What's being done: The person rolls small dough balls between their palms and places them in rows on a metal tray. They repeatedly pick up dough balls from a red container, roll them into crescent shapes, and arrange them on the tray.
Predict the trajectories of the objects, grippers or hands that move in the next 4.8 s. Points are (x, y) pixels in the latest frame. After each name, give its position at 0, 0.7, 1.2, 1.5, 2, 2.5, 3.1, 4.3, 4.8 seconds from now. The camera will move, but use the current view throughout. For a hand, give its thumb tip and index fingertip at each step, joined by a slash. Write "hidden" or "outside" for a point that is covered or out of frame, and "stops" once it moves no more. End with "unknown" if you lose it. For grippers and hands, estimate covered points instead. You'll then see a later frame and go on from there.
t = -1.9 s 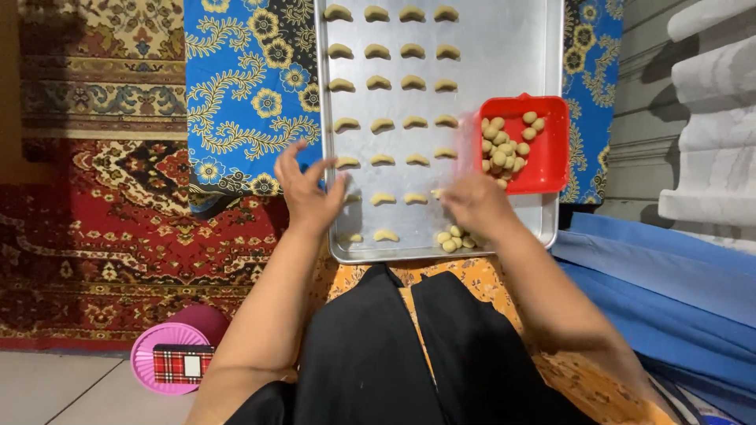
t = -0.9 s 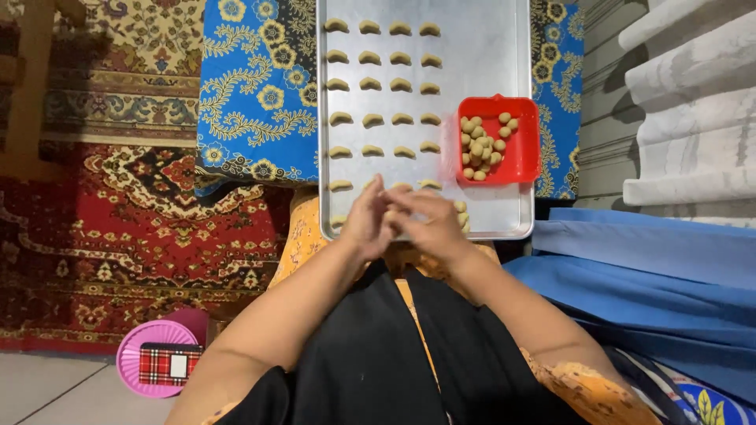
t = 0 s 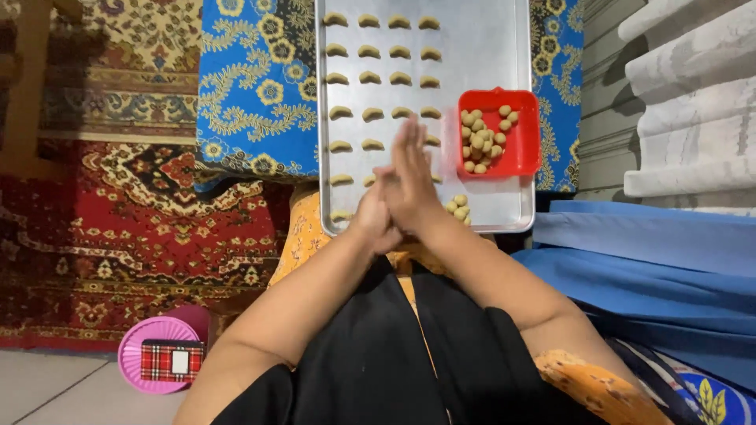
left hand: (376, 151)/(415, 172) (354, 167)/(395, 167) (326, 170)/(397, 159) (330, 171)/(386, 161) (357, 171)/(430, 182) (368, 174)/(411, 180) (360, 176)/(407, 177) (353, 173)/(414, 179) (359, 177)/(432, 193)
right hand: (372, 173)/(401, 124) (354, 217)/(377, 157) (368, 219)/(391, 160) (347, 255)/(380, 172) (362, 193)/(407, 139) (355, 265)/(365, 189) (360, 219)/(388, 153) (360, 254)/(383, 175) (376, 207)/(415, 147)

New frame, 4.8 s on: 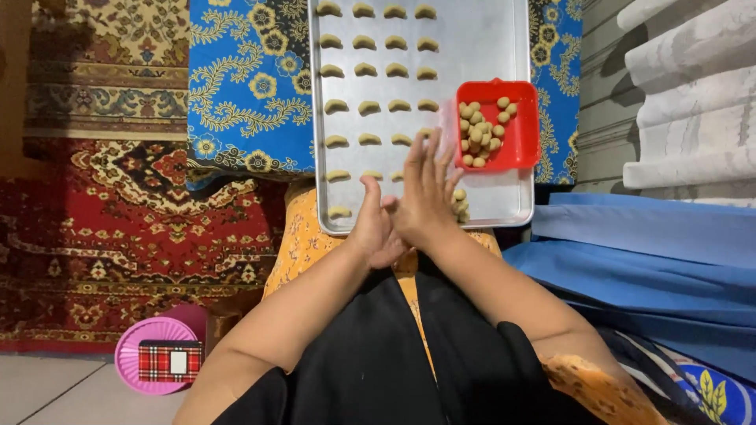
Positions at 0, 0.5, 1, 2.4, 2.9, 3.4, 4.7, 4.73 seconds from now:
left hand: (355, 175)/(429, 189) (357, 173)/(432, 188) (352, 243)/(396, 176) (352, 173)/(420, 164) (356, 176)/(418, 164) (351, 175)/(431, 171) (388, 169)/(398, 162) (398, 173)/(400, 161)
right hand: (373, 205)/(412, 143) (383, 219)/(399, 143) (376, 213)/(394, 158) (361, 258)/(392, 173) (389, 195)/(427, 141) (363, 256)/(392, 173) (405, 222)/(403, 215) (406, 222)/(408, 221)

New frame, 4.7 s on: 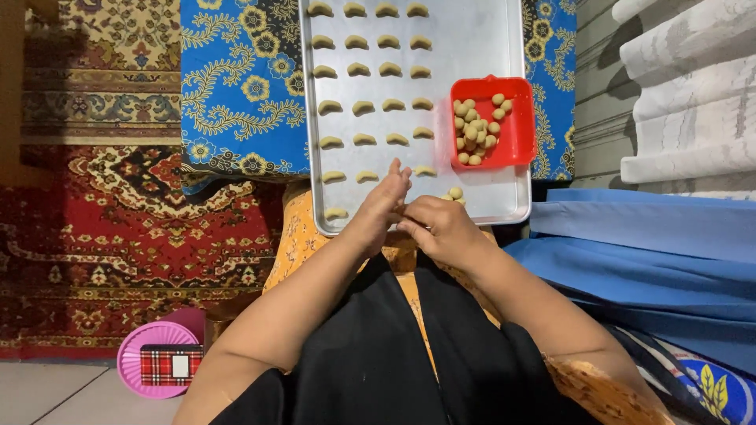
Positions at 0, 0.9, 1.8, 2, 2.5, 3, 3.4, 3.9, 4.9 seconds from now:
small piece of pale dough: hidden hidden hidden hidden hidden hidden (426, 218) (431, 213) (401, 217)
left hand: (392, 172)/(395, 160) (329, 175)/(327, 162) (332, 179)/(332, 168) (328, 177)/(328, 167) (325, 176)/(326, 167) (325, 178)/(327, 170) (335, 183)/(332, 172) (344, 185)/(342, 175) (380, 165)/(421, 186)
right hand: (402, 221)/(403, 220) (407, 211)/(410, 200) (400, 215)/(403, 203) (388, 220)/(393, 203) (374, 220)/(377, 208) (404, 219)/(405, 205) (430, 217)/(436, 199) (420, 220)/(427, 205) (400, 196)/(400, 167)

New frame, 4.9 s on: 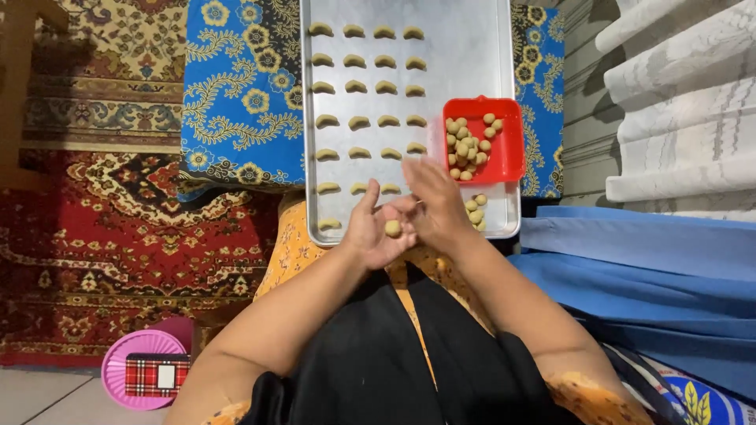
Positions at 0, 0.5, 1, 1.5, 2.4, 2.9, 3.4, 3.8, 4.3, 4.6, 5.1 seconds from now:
left hand: (373, 177)/(413, 199) (356, 178)/(389, 190) (355, 190)/(399, 194) (343, 187)/(402, 190) (348, 185)/(389, 180) (348, 185)/(422, 194) (342, 196)/(417, 195) (347, 259)/(388, 193) (356, 199)/(426, 209) (357, 189)/(412, 194) (346, 195)/(419, 206)
right hand: (390, 207)/(392, 179) (347, 268)/(361, 194) (360, 229)/(383, 170) (352, 268)/(373, 188) (356, 262)/(378, 183) (357, 241)/(392, 171) (355, 241)/(384, 179) (358, 256)/(390, 186) (375, 252)/(411, 175) (369, 262)/(394, 189) (360, 261)/(381, 175)

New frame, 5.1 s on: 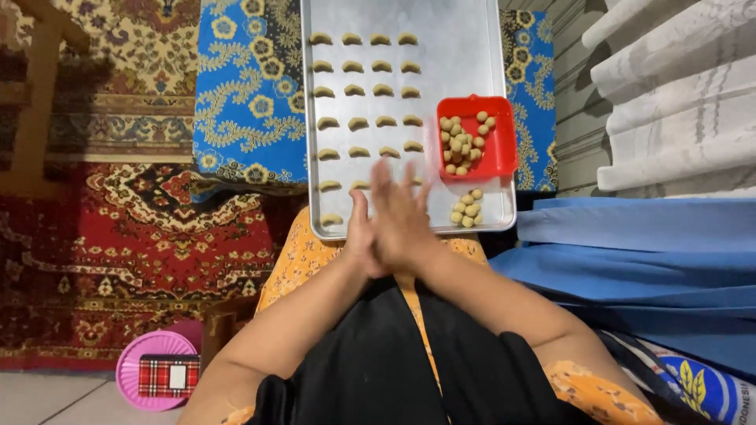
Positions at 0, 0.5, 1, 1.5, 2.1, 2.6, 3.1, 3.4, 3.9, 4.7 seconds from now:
small piece of pale dough: hidden hidden hidden hidden hidden hidden (385, 227) (390, 222) (402, 219) (416, 215)
left hand: (344, 188)/(413, 197) (346, 185)/(405, 190) (351, 187)/(410, 198) (350, 234)/(395, 173) (351, 189)/(417, 185) (341, 185)/(403, 170) (337, 185)/(398, 197) (347, 188)/(399, 187) (403, 204)/(405, 193) (340, 199)/(340, 191)
right hand: (357, 249)/(376, 168) (357, 266)/(375, 189) (371, 213)/(403, 156) (364, 234)/(389, 174) (377, 217)/(406, 165) (375, 218)/(396, 162) (396, 211)/(399, 153) (382, 236)/(385, 212) (404, 239)/(407, 246) (418, 218)/(419, 208)

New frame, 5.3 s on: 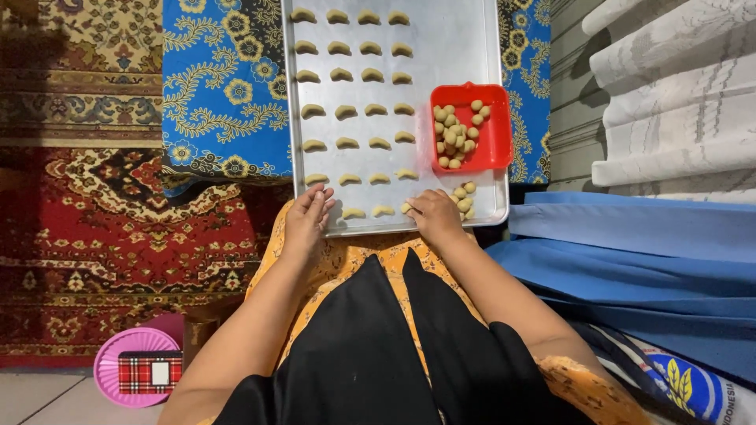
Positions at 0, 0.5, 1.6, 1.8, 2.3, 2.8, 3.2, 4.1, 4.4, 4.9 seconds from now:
left hand: (321, 192)/(322, 183) (310, 189)/(310, 181) (299, 189)/(301, 182) (297, 189)/(300, 183) (297, 189)/(300, 182) (299, 189)/(302, 183) (300, 191)/(301, 182) (304, 185)/(291, 174) (307, 199)/(292, 190) (302, 202)/(291, 193)
right hand: (408, 214)/(408, 202) (443, 197)/(450, 185) (409, 209)/(413, 192) (413, 189)/(414, 176) (409, 178)/(408, 174) (407, 152)/(405, 135) (407, 146)/(404, 143) (472, 162)/(472, 151) (442, 176)/(458, 166) (440, 166)/(449, 161)

